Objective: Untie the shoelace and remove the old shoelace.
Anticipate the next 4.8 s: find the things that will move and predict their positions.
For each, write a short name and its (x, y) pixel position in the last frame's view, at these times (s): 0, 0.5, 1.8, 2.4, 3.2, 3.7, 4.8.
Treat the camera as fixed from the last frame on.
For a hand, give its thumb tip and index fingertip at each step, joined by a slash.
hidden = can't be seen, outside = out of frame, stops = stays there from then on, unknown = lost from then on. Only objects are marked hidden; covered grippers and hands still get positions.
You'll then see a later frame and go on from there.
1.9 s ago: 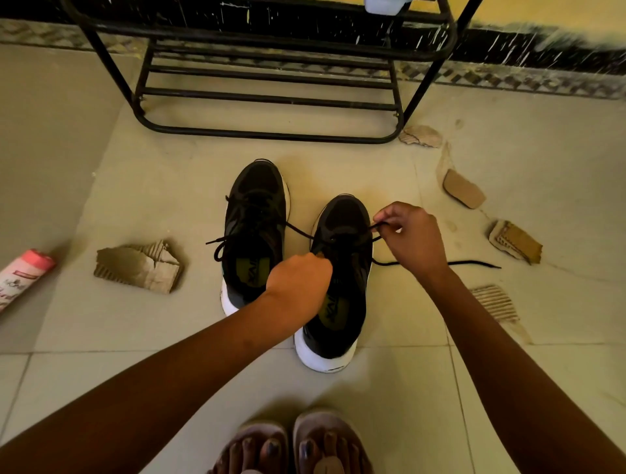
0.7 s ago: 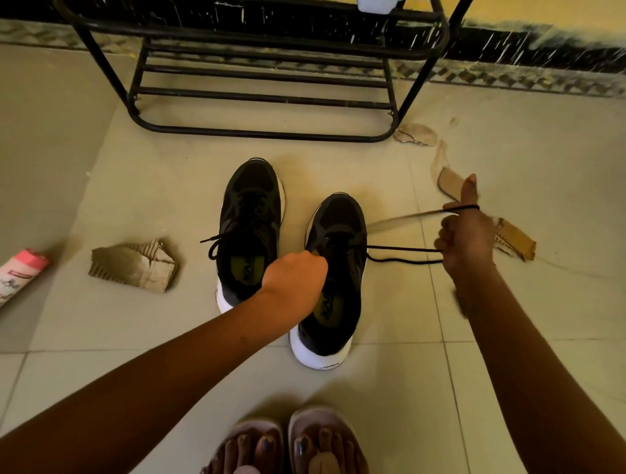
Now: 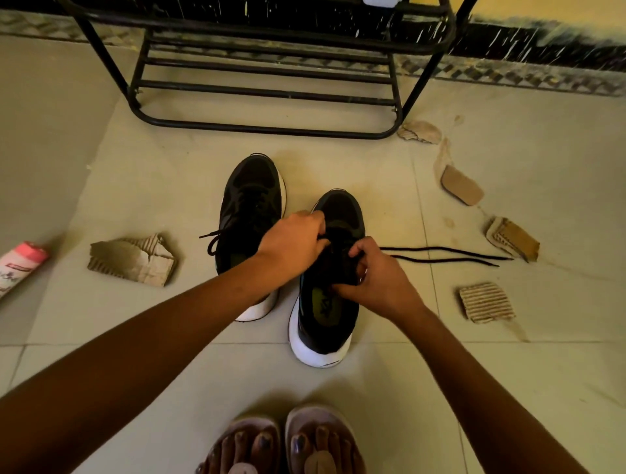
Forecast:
black shoelace: (406, 253) (398, 253) (318, 236) (302, 211) (332, 239) (335, 230) (374, 226)
left hand: (329, 236)/(320, 229) (325, 227)/(320, 224) (301, 204)/(284, 219) (280, 119)/(292, 141) (336, 253)/(325, 225) (305, 267)/(313, 238) (303, 268)/(312, 249)
right hand: (328, 287)/(348, 259) (339, 284)/(346, 260) (338, 280)/(347, 260) (337, 281)/(347, 261) (343, 257)/(351, 249) (346, 234)/(348, 220) (372, 207)/(399, 213)

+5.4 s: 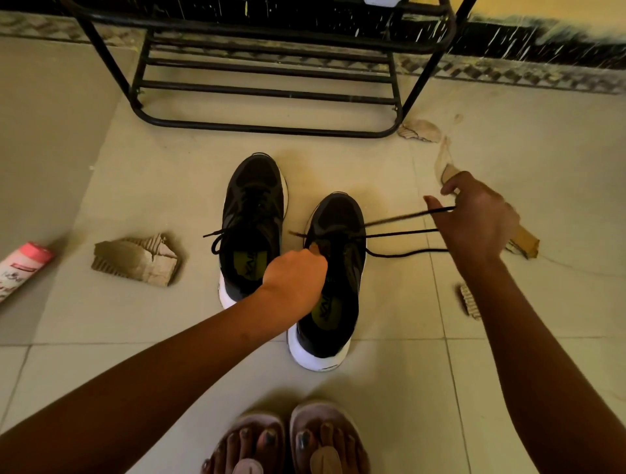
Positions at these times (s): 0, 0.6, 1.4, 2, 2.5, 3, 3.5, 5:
black shoelace: (411, 229) (415, 236) (424, 251) (423, 248) (380, 246) (311, 176) (313, 136) (312, 132)
left hand: (307, 266)/(315, 249) (306, 266)/(315, 251) (334, 271)/(318, 256) (316, 227)/(319, 222) (289, 222)/(270, 217) (278, 131)/(285, 152) (304, 110)/(311, 139) (173, 16)/(190, 12)
right hand: (428, 193)/(446, 190) (423, 244)/(427, 242) (433, 260)/(440, 238) (328, 285)/(346, 262) (328, 285)/(347, 263) (330, 286)/(347, 265) (327, 266)/(360, 254) (392, 192)/(375, 192)

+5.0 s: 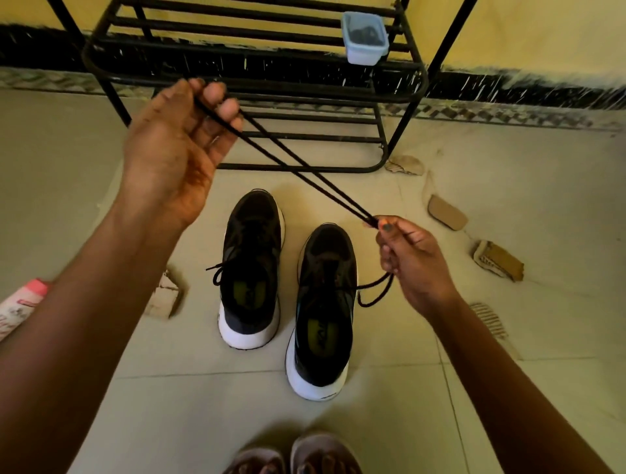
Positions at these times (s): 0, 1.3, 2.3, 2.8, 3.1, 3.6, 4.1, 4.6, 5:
black sneaker with white sole: (324, 311) (324, 311) (325, 310) (325, 272) stops
black shoelace: (305, 174) (428, 229) (423, 272) stops
black shoelace: (243, 248) (243, 248) (243, 248) (243, 248) (243, 248) (243, 248) (210, 239) (185, 251) (240, 245)
left hand: (189, 85)/(203, 83) (321, 241)/(328, 237) (304, 251)/(309, 247) (258, 254)/(265, 247) (246, 238)/(254, 234) (236, 250)/(227, 249) (229, 240)/(226, 243) (194, 202)/(197, 199) (246, 258)/(247, 238)
right hand: (379, 223)/(364, 223) (441, 217)/(455, 210) (323, 325)/(338, 286) (335, 267)/(341, 237) (313, 257)/(309, 217) (266, 263)/(270, 245) (260, 266)/(266, 246) stops

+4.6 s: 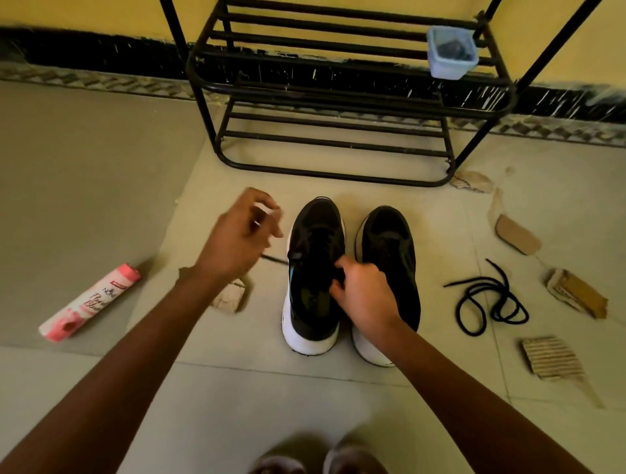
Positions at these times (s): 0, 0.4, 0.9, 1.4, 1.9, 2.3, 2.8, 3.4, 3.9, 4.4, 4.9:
black shoelace: (291, 258) (322, 255) (324, 250) (325, 262) (316, 255) (290, 259) (311, 261) (314, 261) (316, 261) (311, 262) (301, 244)
left hand: (281, 209)/(282, 205) (315, 265)/(316, 245) (302, 276)/(306, 257) (327, 283)/(321, 282) (314, 238)/(324, 243) (270, 194)/(292, 177) (303, 254)/(307, 249) (306, 251)/(303, 248) (308, 249)/(302, 248) (312, 244)/(311, 248) (287, 224)/(285, 218)
right hand: (328, 273)/(331, 259) (328, 274)/(334, 258) (328, 276)/(329, 261) (332, 274)/(333, 261) (324, 267)/(323, 262) (321, 284)/(321, 282) (321, 284)/(327, 258) (325, 283)/(329, 260) (325, 282)/(330, 260) (326, 283)/(327, 262) (332, 282)/(332, 258)

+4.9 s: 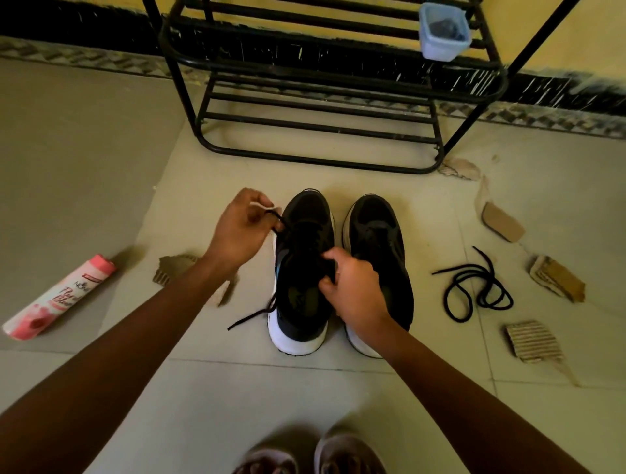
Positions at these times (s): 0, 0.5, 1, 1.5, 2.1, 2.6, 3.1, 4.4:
black sneaker with white sole: (302, 272) (301, 272) (302, 272) (302, 272) (305, 275) (311, 280) stops
black shoelace: (289, 233) (272, 231) (296, 249) (301, 250) (308, 251) (335, 245) (358, 236) (303, 241)
left hand: (274, 212)/(271, 205) (250, 185)/(265, 210) (282, 256)/(277, 228) (299, 259)/(293, 249) (294, 260)/(288, 259) (295, 267)/(287, 270) (295, 268)/(287, 266) (285, 236)/(298, 224)
right hand: (321, 272)/(320, 247) (320, 272)/(319, 248) (312, 258)/(313, 250) (309, 258)/(311, 241) (323, 246)/(332, 237) (363, 238)/(352, 227) (401, 187)/(411, 207) (328, 283)/(335, 255)

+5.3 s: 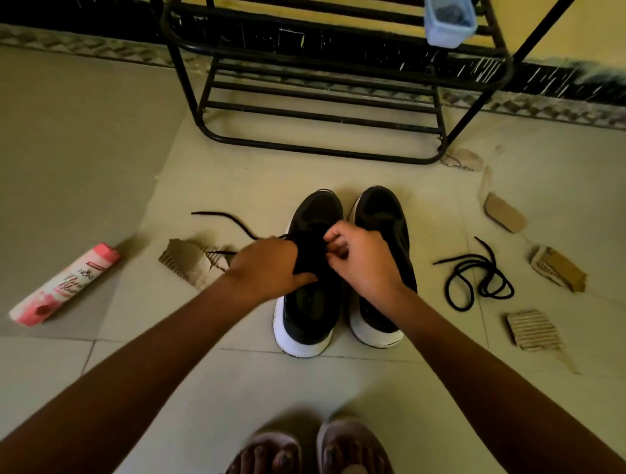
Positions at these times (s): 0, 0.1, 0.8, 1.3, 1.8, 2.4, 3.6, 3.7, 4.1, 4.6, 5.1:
black shoelace: (293, 237) (296, 238) (317, 239) (339, 236) (321, 243) (320, 240) (309, 236) (303, 235) (250, 221) (250, 223) (262, 236)
left hand: (318, 270)/(294, 252) (305, 266)/(289, 259) (291, 266)/(289, 265) (293, 265)/(290, 263) (312, 238)/(306, 240) (311, 227)/(312, 229) (302, 242)/(303, 223) (283, 232)/(295, 208) (205, 181)/(215, 155) (221, 216)/(226, 190) (298, 268)/(295, 233)
right hand: (326, 254)/(321, 239) (325, 255)/(323, 243) (352, 253)/(344, 232) (415, 225)/(416, 210) (331, 270)/(339, 251) (326, 268)/(327, 256) (331, 271)/(328, 271) (332, 272)/(326, 273) (331, 272)/(328, 275) (317, 283)/(329, 285) (322, 255)/(320, 243)

